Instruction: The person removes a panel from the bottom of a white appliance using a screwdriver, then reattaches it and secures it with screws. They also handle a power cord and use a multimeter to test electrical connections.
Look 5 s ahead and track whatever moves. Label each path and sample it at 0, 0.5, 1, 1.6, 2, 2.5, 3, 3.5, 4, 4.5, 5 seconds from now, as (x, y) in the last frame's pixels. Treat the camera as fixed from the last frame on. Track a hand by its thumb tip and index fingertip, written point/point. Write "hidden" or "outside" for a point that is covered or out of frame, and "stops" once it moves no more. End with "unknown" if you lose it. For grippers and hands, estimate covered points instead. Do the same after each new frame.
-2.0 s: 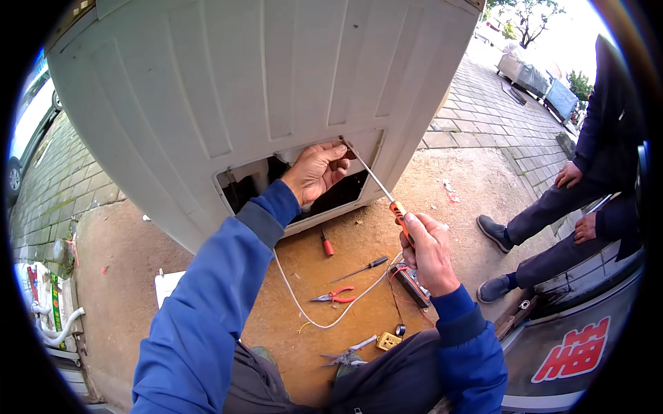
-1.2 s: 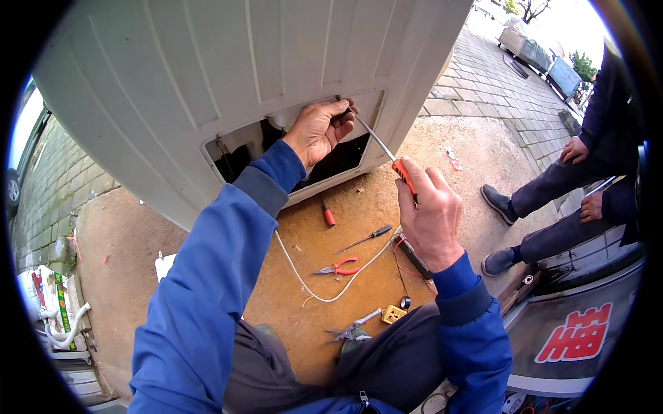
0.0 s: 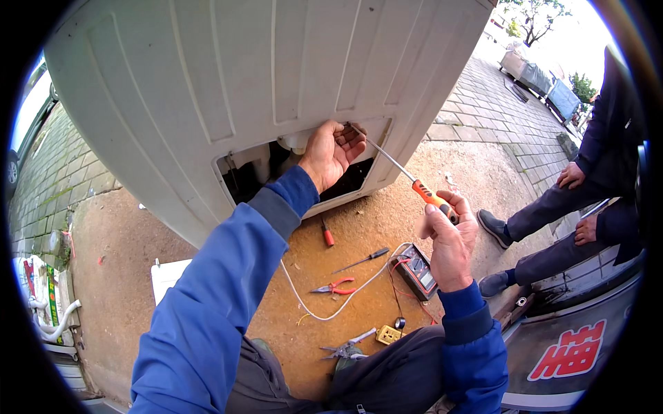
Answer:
orange-handled screwdriver: (414, 183) (408, 184) (411, 184) (381, 226) (337, 223) (333, 222) (331, 220) (323, 213) (321, 211) (323, 203) (328, 201)
left hand: (340, 126)/(354, 127) (338, 123)/(352, 127) (343, 121)/(353, 126) (317, 155)/(331, 153) (282, 151)/(294, 149) (282, 147)/(291, 148) (284, 145)/(293, 147) (283, 141)/(291, 145) (283, 141)/(290, 145) (272, 144)/(289, 142) (271, 138)/(288, 141)
right hand: (442, 194)/(433, 195) (437, 200)/(433, 192) (439, 197)/(433, 192) (383, 245)/(382, 250) (340, 235)/(343, 254) (337, 233)/(338, 250) (337, 232)/(331, 249) (329, 234)/(332, 234) (332, 244)/(344, 222) (340, 246)/(342, 222) (348, 229)/(352, 207)

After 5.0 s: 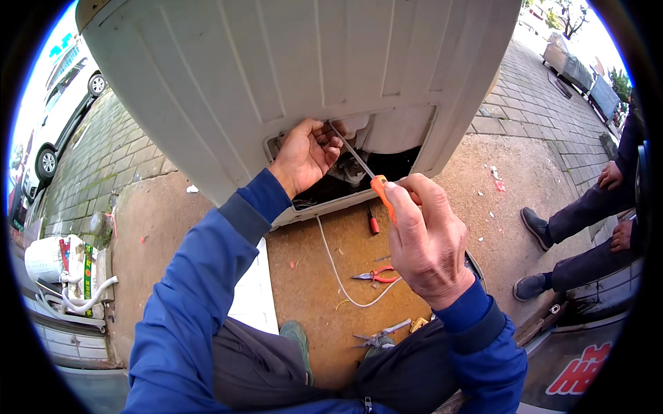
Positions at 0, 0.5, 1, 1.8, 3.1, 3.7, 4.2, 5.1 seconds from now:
orange-handled screwdriver: (374, 178) (371, 183) (377, 181) (344, 207) (315, 212) (317, 214) (312, 205) (316, 200)
left hand: (321, 122)/(338, 125) (319, 121)/(333, 125) (322, 120)/(329, 126) (289, 154)/(301, 151) (283, 144)/(293, 139) (281, 145)/(291, 138) (278, 143)/(291, 137) (269, 139)/(288, 139)
right hand: (393, 207)/(397, 184) (383, 226)/(380, 202) (377, 220)/(379, 187) (368, 239)/(365, 214) (338, 256)/(323, 236) (343, 255)/(329, 241) (336, 248)/(320, 237) (340, 246)/(334, 233)

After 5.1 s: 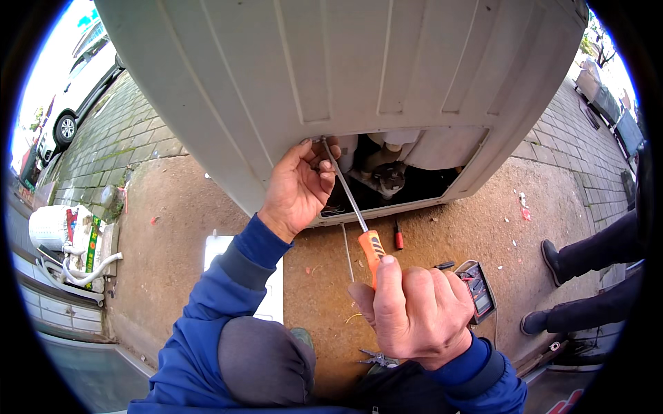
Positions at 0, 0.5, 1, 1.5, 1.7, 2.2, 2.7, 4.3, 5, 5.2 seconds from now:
orange-handled screwdriver: (367, 232) (388, 250) (389, 317) (377, 325) (381, 325) (388, 344) stops
white ribbed access panel: (267, 290) (267, 290) (267, 290) (241, 286) (244, 284) (209, 287) (267, 293) (392, 168) (388, 168) (387, 171)
left hand: (308, 140)/(330, 143) (318, 143)/(327, 147) (219, 312)/(220, 315) (232, 334)/(230, 344) (229, 331)/(227, 340) (152, 331)/(154, 333) (127, 286)/(130, 279) (315, 186)/(303, 190) (312, 186)/(300, 188) (309, 189)/(300, 190)
right hand: (382, 283)/(381, 271) (400, 289)/(396, 280) (415, 317)/(414, 311) (404, 327)/(402, 319) (405, 326)/(406, 322) (387, 299)/(387, 286) (376, 272)/(374, 250) (464, 180)/(461, 177) (462, 175)/(461, 172) (460, 176)/(460, 172)

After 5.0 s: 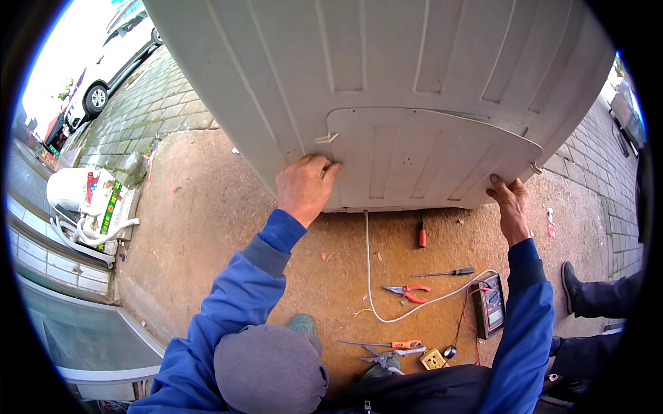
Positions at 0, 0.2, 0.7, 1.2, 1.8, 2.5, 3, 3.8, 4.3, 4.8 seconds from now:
white ribbed access panel: (420, 158) (418, 161) (443, 176) (452, 167) (449, 163) (444, 163) (449, 161) (444, 163) (438, 158) (444, 158)
left hand: (337, 166)/(325, 168) (334, 169)/(325, 170) (511, 143)/(494, 123) (511, 134)/(483, 126) (507, 128)/(480, 119) (501, 124)/(475, 116) (495, 119)/(465, 116) stops
right hand: (495, 176)/(494, 173) (493, 177)/(493, 172) (486, 175)/(486, 166) (486, 187)/(490, 204) (465, 185)/(440, 196) (461, 182)/(440, 198) (465, 181)/(453, 206) (462, 184)/(443, 202) (457, 180)/(434, 201) (466, 181)/(442, 200)

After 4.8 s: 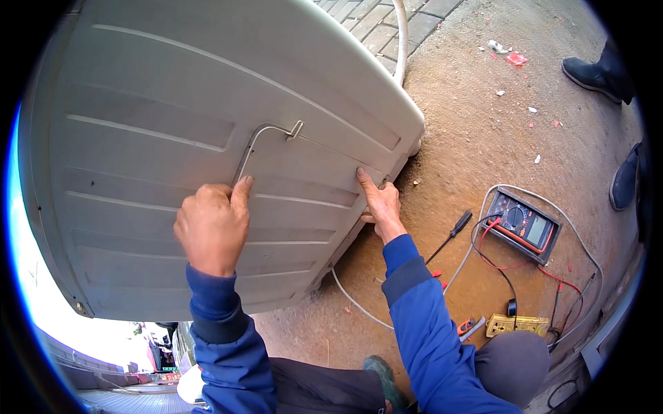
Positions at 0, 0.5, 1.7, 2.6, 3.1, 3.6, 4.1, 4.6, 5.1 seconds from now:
white ribbed access panel: (290, 212) (287, 214) (285, 220) (284, 234) (284, 228) (286, 223) (288, 224) (288, 219) (283, 225)
left hand: (244, 181)/(231, 208) (256, 183)/(251, 147) (247, 256)/(236, 225) (256, 261)/(253, 252) (238, 281)/(230, 267) (225, 273)/(209, 257) (222, 264)/(213, 259) (223, 269)/(214, 261) (221, 268)/(197, 251)
right hand: (359, 170)/(378, 189) (362, 169)/(379, 190) (352, 186)/(374, 189) (363, 189)/(384, 184) (367, 189)/(387, 183) (382, 178)/(374, 183) (379, 178)/(366, 189) (375, 173)/(378, 192) (377, 180)/(377, 189)

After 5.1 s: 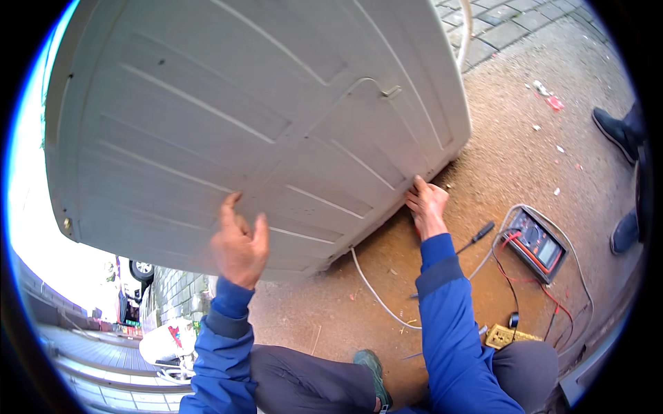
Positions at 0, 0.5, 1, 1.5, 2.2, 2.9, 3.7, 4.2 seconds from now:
left hand: (256, 218)/(236, 193) (288, 217)/(253, 178) (291, 218)/(266, 184) (277, 179)/(262, 181) (271, 180)/(259, 178) (268, 180)/(260, 170) stops
right hand: (416, 175)/(412, 185) (408, 182)/(405, 192) (405, 184)/(403, 192) (396, 184)/(396, 195) (402, 184)/(407, 187) (422, 165)/(422, 168) (420, 166)/(422, 168) (397, 187)/(408, 185)

